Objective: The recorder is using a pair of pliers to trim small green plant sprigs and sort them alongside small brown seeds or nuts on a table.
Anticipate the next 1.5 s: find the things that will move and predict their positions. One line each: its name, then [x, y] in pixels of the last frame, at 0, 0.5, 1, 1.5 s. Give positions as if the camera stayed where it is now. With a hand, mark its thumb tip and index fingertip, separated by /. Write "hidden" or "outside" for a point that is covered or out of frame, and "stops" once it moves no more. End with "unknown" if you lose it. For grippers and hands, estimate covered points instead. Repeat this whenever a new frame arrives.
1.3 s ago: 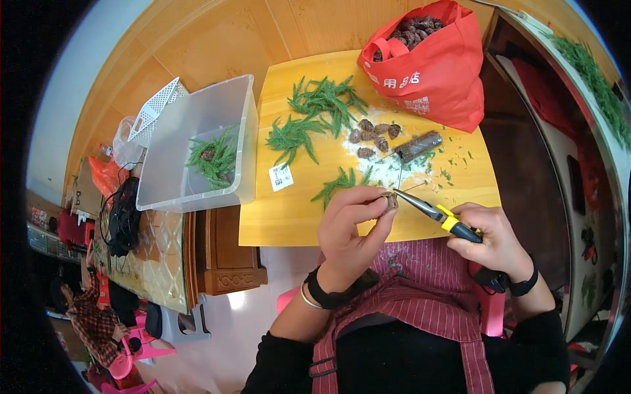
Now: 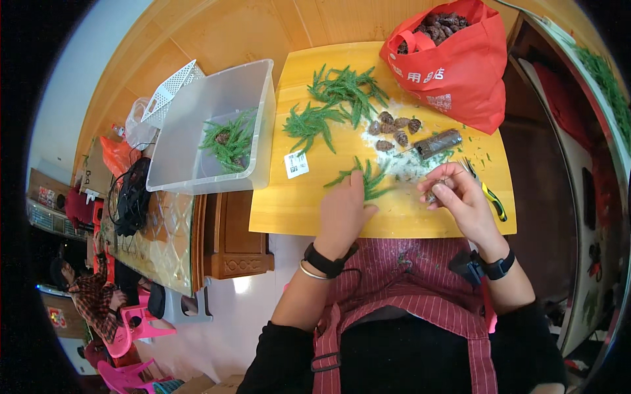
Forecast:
small green sprig wreath: [366, 181] [387, 174] stops
left hand: [374, 201]/[361, 182] [370, 178]/[372, 160] [387, 177]/[380, 160] [382, 178]/[376, 165]
right hand: [437, 185]/[430, 175] [435, 190]/[427, 181] [425, 196]/[413, 184] [425, 203]/[418, 193]

